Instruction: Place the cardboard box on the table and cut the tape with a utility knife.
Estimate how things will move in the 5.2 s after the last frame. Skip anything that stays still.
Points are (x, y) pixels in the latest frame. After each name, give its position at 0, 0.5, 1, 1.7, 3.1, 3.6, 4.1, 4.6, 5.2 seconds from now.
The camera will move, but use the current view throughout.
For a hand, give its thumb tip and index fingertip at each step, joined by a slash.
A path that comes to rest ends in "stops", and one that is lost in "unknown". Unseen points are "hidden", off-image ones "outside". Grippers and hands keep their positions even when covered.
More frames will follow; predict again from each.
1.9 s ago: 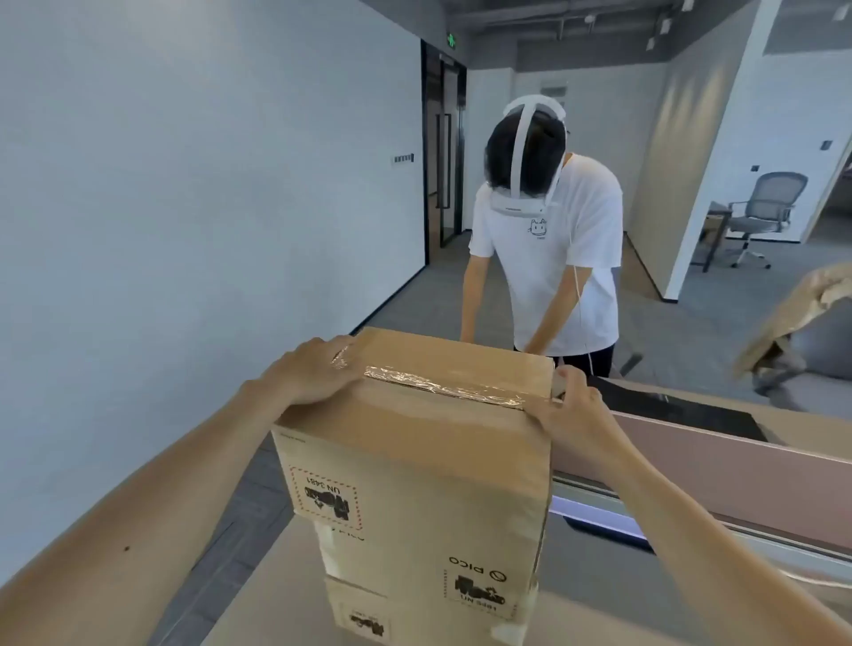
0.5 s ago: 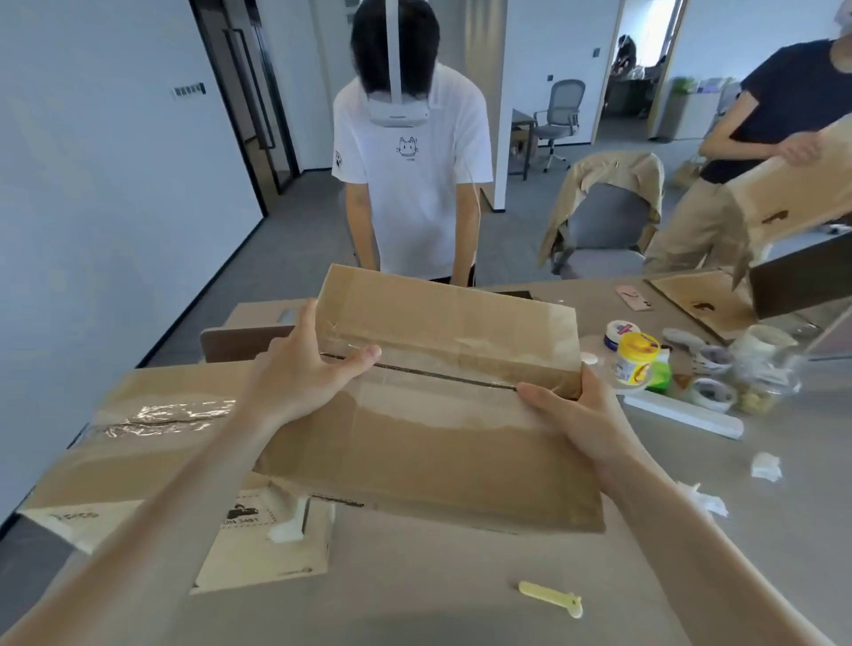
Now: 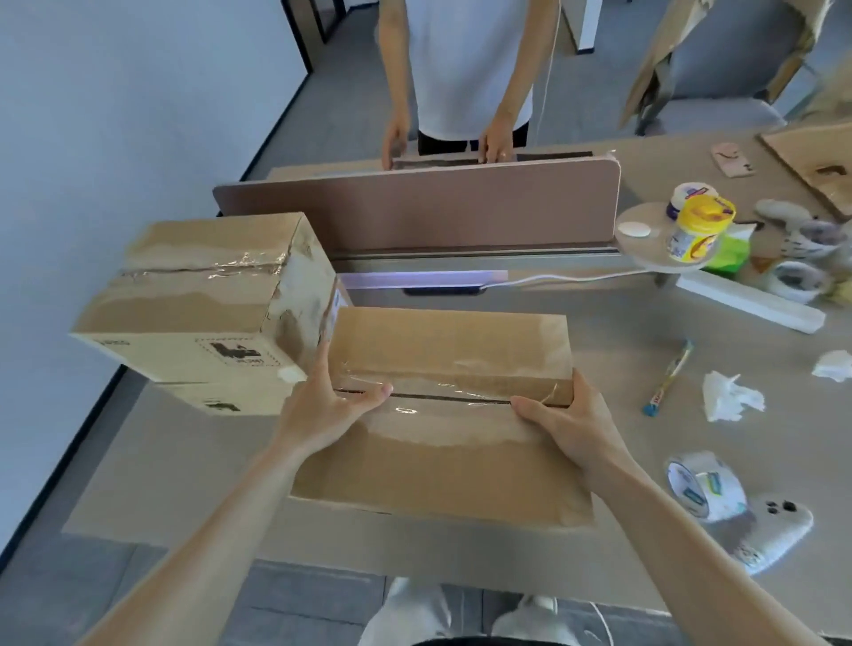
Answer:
brown cardboard box: (446, 410) (404, 457) (403, 462) (414, 462) (521, 452) (519, 451) (521, 451) (519, 453) (530, 453)
yellow utility knife: (526, 452) (526, 452) (537, 446) (570, 437) (448, 425) (437, 432) (435, 432) (460, 434) (522, 436)
left hand: (394, 385)/(331, 333) (362, 431)/(309, 388) (371, 445)/(328, 396) (378, 446)/(350, 393) (450, 454)/(440, 384) (451, 454)/(439, 380) (450, 455)/(441, 383) (450, 455)/(442, 383) (473, 455)/(471, 395)
right hand: (512, 398)/(535, 371) (462, 447)/(484, 420) (545, 455)/(543, 444) (562, 445)/(565, 445) (468, 431)/(470, 436) (452, 434)/(456, 441) (454, 433)/(461, 441) (479, 431)/(485, 437) (535, 429)/(535, 431)

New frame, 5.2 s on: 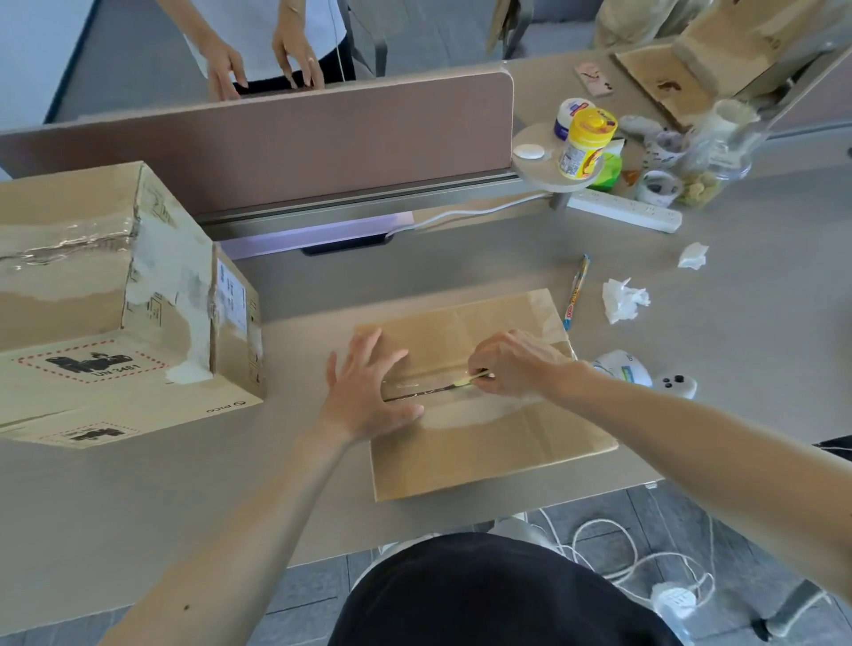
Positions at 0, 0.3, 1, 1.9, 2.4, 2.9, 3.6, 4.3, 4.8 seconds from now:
yellow utility knife: (471, 378) (503, 374) (569, 359) (626, 343) (600, 354) (594, 350) (598, 363) (611, 380) (619, 406)
left hand: (422, 410)/(405, 349) (460, 405)/(442, 344) (504, 387)/(489, 332) (538, 375)/(524, 307) (540, 379)/(545, 309) (539, 375)/(548, 302) (532, 375)/(541, 305) stops
right hand: (477, 368)/(476, 370) (514, 366)/(520, 372) (579, 352)/(575, 359) (634, 346)/(650, 358) (612, 357)/(602, 367) (605, 354)/(595, 366) (608, 368)/(607, 386) (619, 388)/(622, 408) (628, 415)/(632, 436)

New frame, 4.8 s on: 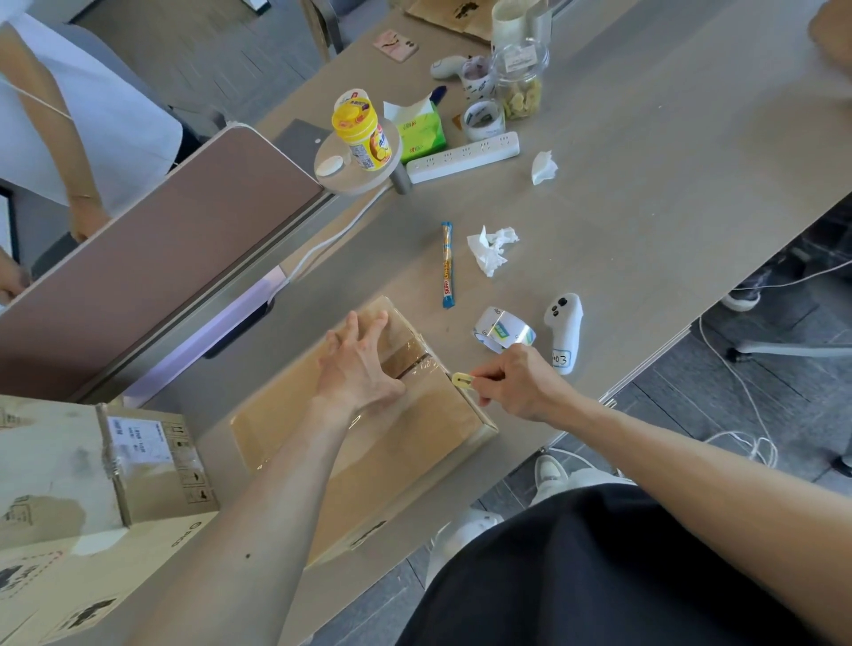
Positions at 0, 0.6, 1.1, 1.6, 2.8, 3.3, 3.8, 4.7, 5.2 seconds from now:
yellow utility knife: (466, 381) (428, 366) (275, 449) (226, 490) (238, 490) (235, 501) (241, 513) (244, 582) (270, 614)
left hand: (392, 385)/(380, 315) (385, 396)/(379, 369) (257, 450)/(290, 436) (214, 479)/(221, 488) (236, 484)/(241, 523) (236, 495)/(223, 538) (243, 510)/(224, 550) (241, 576)/(250, 574) (274, 609)/(267, 607)
right hand: (479, 384)/(487, 405) (436, 370)/(435, 383) (269, 438)/(272, 460) (251, 460)/(257, 455) (259, 454)/(260, 418) (263, 454)/(263, 420) (268, 451)/(265, 420) stops

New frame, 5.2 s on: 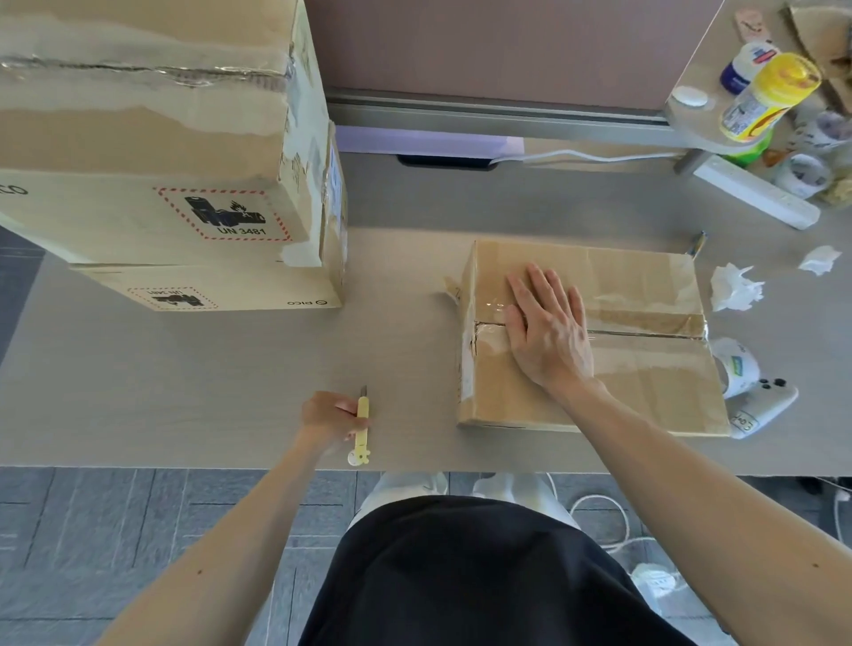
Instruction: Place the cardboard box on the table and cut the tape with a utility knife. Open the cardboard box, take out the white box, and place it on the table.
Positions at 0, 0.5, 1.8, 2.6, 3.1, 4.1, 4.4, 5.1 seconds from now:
brown cardboard box: (590, 340) (598, 334) (615, 298) (636, 297) (623, 342) (640, 293) (637, 296) (698, 309)
left hand: (365, 427)/(365, 423) (394, 355)/(375, 359) (592, 274)/(571, 215) (589, 275)/(572, 216) (597, 308)/(570, 214) (582, 162)/(605, 105) (577, 226)/(563, 169) (591, 289)/(577, 246)
right hand: (515, 308)/(515, 276) (522, 310)/(519, 279) (613, 298)/(611, 296) (681, 348)/(700, 346) (635, 367)/(673, 339) (623, 343)/(676, 318) (623, 343)/(674, 319) (620, 311)/(639, 272)

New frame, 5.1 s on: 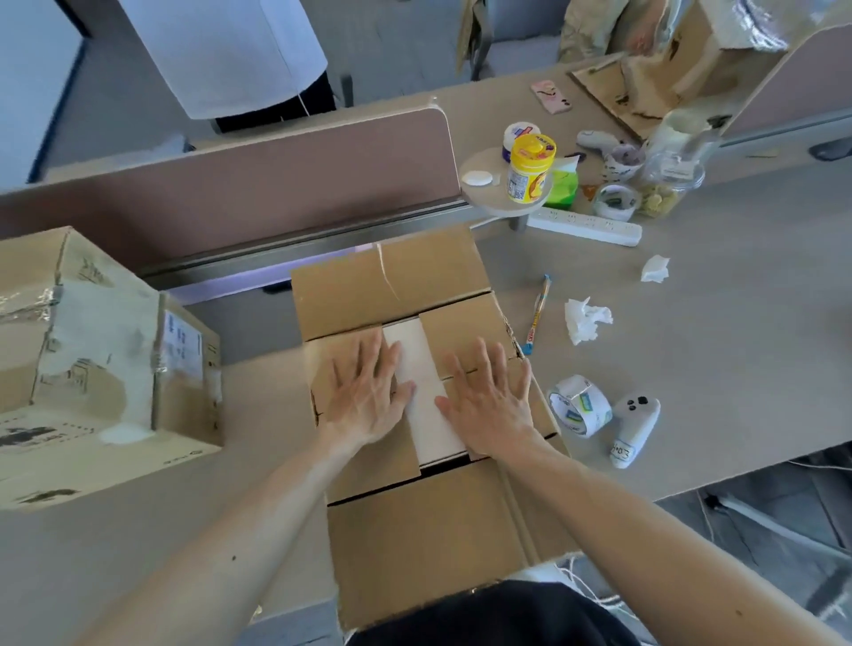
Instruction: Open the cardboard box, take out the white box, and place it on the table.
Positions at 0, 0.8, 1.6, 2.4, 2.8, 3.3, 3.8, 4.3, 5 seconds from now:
brown cardboard box: (426, 406) (476, 449) (442, 463) (445, 440) stops
white box: (423, 390) (423, 390) (423, 390) (419, 392) (420, 391) (422, 390) (433, 359) (431, 338) (332, 387)
left hand: (411, 379)/(395, 340) (345, 365)/(351, 369) (328, 400)/(331, 416) (377, 401)/(335, 388) (376, 398)/(331, 380) (399, 397)/(345, 367) (394, 368)/(347, 340) (402, 335)/(345, 308) (290, 421)/(181, 393)
right hand: (439, 393)/(453, 349) (465, 356)/(456, 346) (520, 373)/(508, 349) (498, 397)/(504, 382) (490, 386)/(500, 356) (463, 388)/(484, 332) (485, 341)/(500, 298) (491, 330)/(508, 279) (401, 364)/(404, 281)

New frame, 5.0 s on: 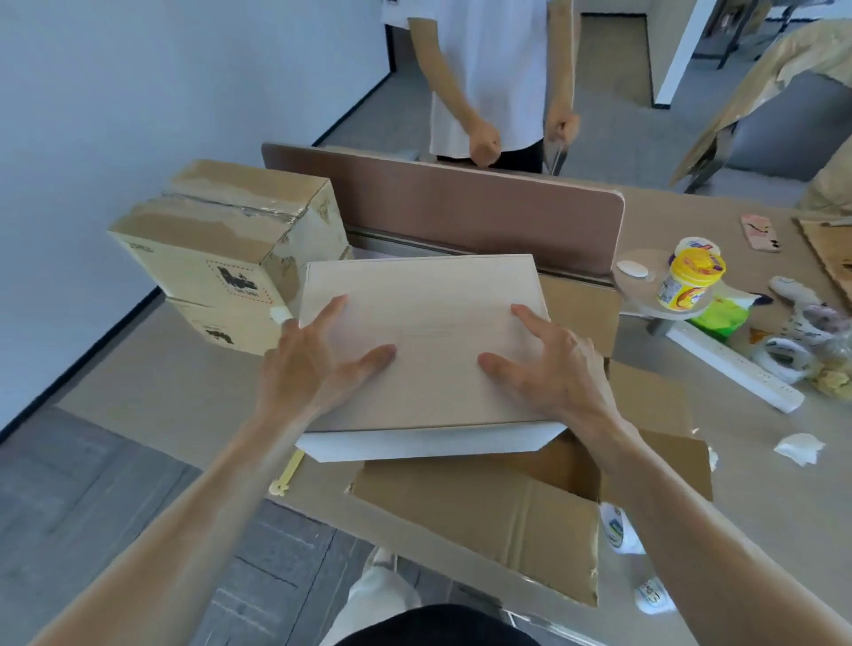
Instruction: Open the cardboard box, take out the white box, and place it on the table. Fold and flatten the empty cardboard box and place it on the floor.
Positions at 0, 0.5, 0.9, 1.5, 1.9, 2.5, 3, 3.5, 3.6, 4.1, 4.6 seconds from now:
brown cardboard box: (532, 459) (532, 459) (532, 459) (532, 459) (532, 459) (532, 459) (532, 459) (510, 420) (506, 419) stops
white box: (426, 349) (280, 393) (205, 382) (203, 383) (209, 378) (200, 374) stops
left hand: (392, 342)/(342, 293) (228, 398)/(140, 391) (144, 377)/(80, 373) (153, 369)/(123, 347) (154, 358)/(138, 330) (202, 358)/(198, 332) (341, 357)/(350, 339) (401, 354)/(388, 323) (402, 354)/(385, 321) (401, 349)/(375, 314) (436, 314)/(438, 331)
right hand: (483, 348)/(518, 296) (334, 363)/(370, 333) (232, 353)/(268, 330) (206, 376)/(238, 363) (207, 385)/(245, 371) (251, 384)/(260, 383) (381, 376)/(379, 378) (582, 410)/(589, 405) (606, 417)/(616, 409) (637, 418)/(685, 416) (607, 368)/(602, 365)

